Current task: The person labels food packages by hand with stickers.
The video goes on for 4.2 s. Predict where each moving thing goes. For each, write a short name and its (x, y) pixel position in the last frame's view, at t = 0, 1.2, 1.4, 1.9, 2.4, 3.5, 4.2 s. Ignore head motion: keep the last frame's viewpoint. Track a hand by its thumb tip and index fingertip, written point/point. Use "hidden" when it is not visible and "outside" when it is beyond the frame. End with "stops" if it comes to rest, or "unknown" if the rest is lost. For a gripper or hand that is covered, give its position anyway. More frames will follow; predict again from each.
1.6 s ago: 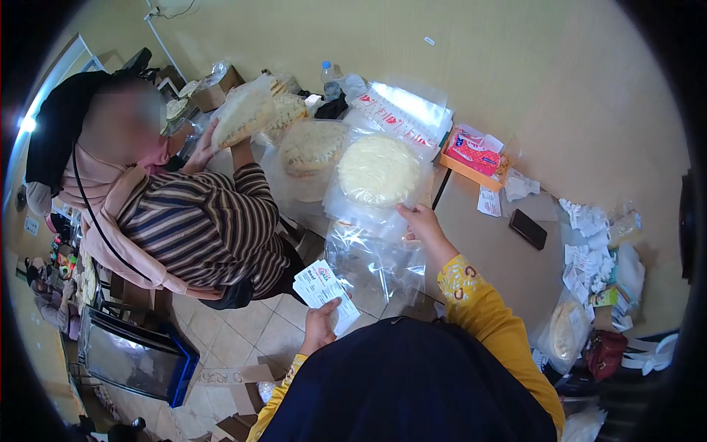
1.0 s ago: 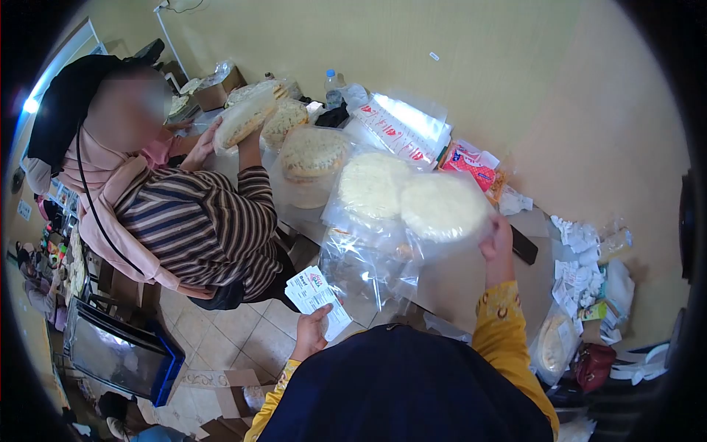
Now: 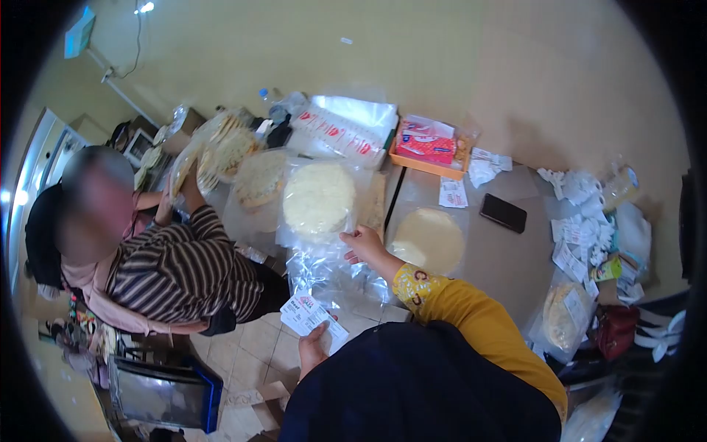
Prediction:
stack of white printed labels: (312, 322) (345, 298) (350, 298) (338, 304) (280, 298) (300, 286) (304, 300)
bagged round cheese pizza: (319, 199) (437, 236) (441, 225) (436, 244) (425, 245) hidden hidden
bagged round cheese pizza: hidden (326, 208) (326, 208) (326, 208) (320, 210) (423, 239) (436, 240)
left hand: (324, 327)/(321, 313) (357, 305)/(359, 294) (360, 303)/(362, 293) (349, 309)/(351, 297) (290, 307)/(292, 294) (309, 294)/(312, 282) (314, 307)/(314, 298)
right hand: (341, 235)/(347, 240) (475, 258)/(474, 258) (480, 236)/(473, 232) (474, 274)/(475, 277) (350, 247)/(355, 254) (427, 232)/(433, 225) (357, 228)/(362, 229)

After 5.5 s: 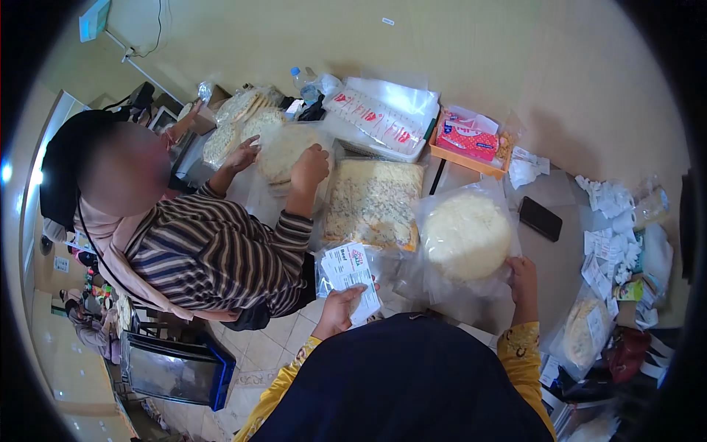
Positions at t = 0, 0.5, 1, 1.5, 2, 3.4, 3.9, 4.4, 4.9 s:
stack of white printed labels: (350, 278) (351, 265) (335, 269) (312, 277) (279, 280) (261, 284) (266, 286) (284, 282) (404, 279)
bagged round pizza with toppings: (287, 152) (287, 152) (287, 152) (287, 152) (287, 152) (286, 159) (292, 167) (459, 264) (592, 330)
white printed label: hidden hidden hidden (322, 276) (304, 233) (275, 156) (277, 175) hidden hidden
left hand: (362, 287)/(367, 274) (364, 283)/(369, 273) (347, 291)/(349, 279) (316, 288)/(321, 282) (286, 292)/(294, 285) (268, 295)/(275, 287) (272, 296)/(280, 290) (304, 282)/(313, 272) (410, 300)/(415, 284)
right hand: (508, 261)/(507, 261) (453, 253)/(456, 241) (351, 282)/(355, 275) (331, 282)/(334, 280) (315, 230)/(318, 229) (277, 158)/(281, 158) (277, 148)/(275, 147) (493, 227)/(474, 217) (613, 339)/(610, 330)

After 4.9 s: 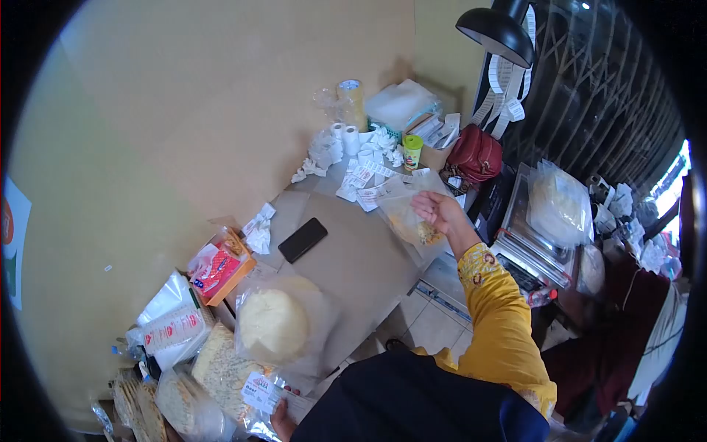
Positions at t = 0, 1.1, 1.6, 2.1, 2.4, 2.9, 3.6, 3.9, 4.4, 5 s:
stack of white printed labels: (265, 393) (287, 377) (287, 386) (290, 394) (275, 417) outside outside outside outside outside
bagged round pizza with toppings: (413, 217) (421, 208) (421, 210) (418, 210) (416, 212) hidden hidden hidden hidden (435, 200)
white printed label: hidden hidden hidden hidden hidden hidden outside outside (193, 403) (182, 401)
left hand: (282, 398)/(278, 386) (307, 383)/(300, 375) (307, 392)/(300, 382) (310, 402)/(308, 392) (289, 417)/(285, 406) outside outside outside outside outside
right hand: (429, 192)/(419, 194) (429, 210)/(430, 211) (430, 210)/(430, 210) (423, 213)/(422, 208) (440, 212)/(436, 210) (239, 432)/(231, 426) outside outside (187, 412)/(188, 411) (178, 411)/(179, 407)

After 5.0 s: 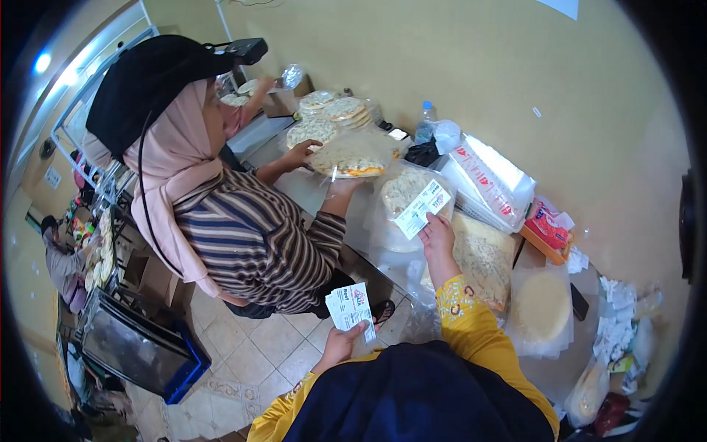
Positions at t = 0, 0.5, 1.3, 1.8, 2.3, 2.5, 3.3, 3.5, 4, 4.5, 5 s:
stack of white printed labels: (350, 309) (364, 304) (462, 332) (526, 350) (543, 354) (537, 356) (476, 332) (464, 313) (407, 297) (357, 294) (349, 290)
bagged round pizza with toppings: (411, 193) (416, 204) (585, 371) (574, 360) stops
white printed label: (422, 209) (429, 191) (618, 347) (576, 401) (571, 385) (580, 371) (579, 355) stops
white printed label: hidden hidden hidden hidden hidden hidden hidden hidden (422, 291) (404, 236) (408, 194)
left hand: (363, 324)/(364, 314) (376, 322)/(377, 313) (465, 353)/(463, 341) (526, 369)/(521, 360) (542, 372)/(538, 363) (537, 372)/(533, 362) (487, 349)/(486, 340) (477, 330)/(474, 321) (417, 312)/(416, 305) (367, 304)/(368, 301) (358, 302)/(360, 300)
right hand: (428, 213)/(431, 213) (442, 198)/(443, 197) (622, 355)/(622, 356) (577, 407)/(577, 406) (571, 393)/(569, 395) (581, 377)/(578, 379) (575, 391)/(571, 391) (555, 351)/(550, 348) (428, 298)/(428, 298) (414, 238)/(413, 239) (413, 197)/(414, 199)

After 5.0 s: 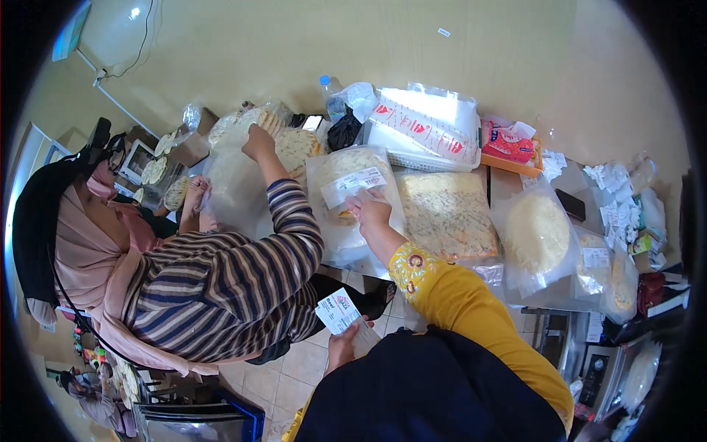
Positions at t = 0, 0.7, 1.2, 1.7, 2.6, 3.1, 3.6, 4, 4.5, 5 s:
stack of white printed labels: (341, 315) (346, 300) (360, 221) (363, 227) (365, 240) (360, 235) (361, 234) (411, 238) (543, 277) (526, 290)
bagged round pizza with toppings: (353, 186) (352, 181) (353, 182) (357, 187) (357, 193) (349, 190) (353, 191) (399, 200) (614, 250) (598, 261)
white printed label: (353, 187) (355, 178) (360, 181) (359, 184) (369, 184) (353, 181) (356, 184) (473, 204) (561, 227) (604, 240)
left hand: (355, 325)/(357, 318) (356, 308)/(360, 297) (339, 238)/(346, 213) (345, 248)/(346, 218) (347, 259)/(349, 231) (342, 255)/(345, 227) (346, 247)/(350, 221) (411, 258)/(413, 233) (544, 295)/(547, 285) (532, 309)/(533, 296)
right hand: (359, 189)/(363, 188) (363, 179)/(362, 181) (370, 182)/(369, 184) (366, 185)/(367, 186) (375, 200)/(373, 197) (364, 182)/(362, 185) (383, 195)/(381, 198) (448, 177)/(435, 181) (647, 239)/(638, 224) (626, 260)/(623, 254)

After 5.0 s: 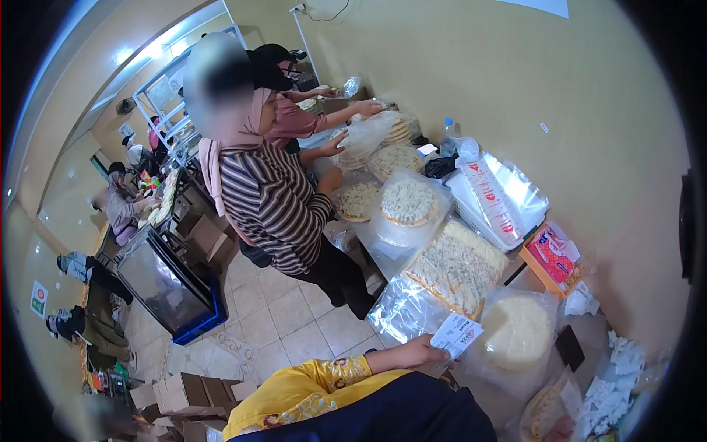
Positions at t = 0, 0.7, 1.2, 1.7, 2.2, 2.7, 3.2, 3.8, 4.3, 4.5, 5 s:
stack of white printed labels: (455, 337) (398, 299) (359, 253) (347, 251) (366, 227) (373, 217) (372, 201) (379, 200) (373, 218) (363, 220) (372, 217)
white printed label: hidden hidden (371, 256) (364, 257) (391, 271) (388, 264) (386, 240) (418, 197) (409, 188) stops
left hand: (447, 357)/(458, 351) (395, 317)/(406, 310) (364, 269)/(371, 262) (351, 263)/(359, 259) (369, 226)/(377, 226) (375, 215)/(381, 216) (374, 197)/(384, 197) (381, 196)/(393, 197) (375, 215)/(385, 218) (367, 221)/(373, 220) (374, 218)/(378, 219)
right hand: (576, 434)/(577, 424) (583, 402)/(592, 397) (372, 264)/(379, 257) (369, 256)/(371, 253) (402, 268)/(397, 269) (394, 267)/(394, 266) (394, 242)/(395, 244) (411, 198)/(412, 197) (406, 226)/(404, 229) (436, 225)/(436, 232) (427, 219)/(431, 231)

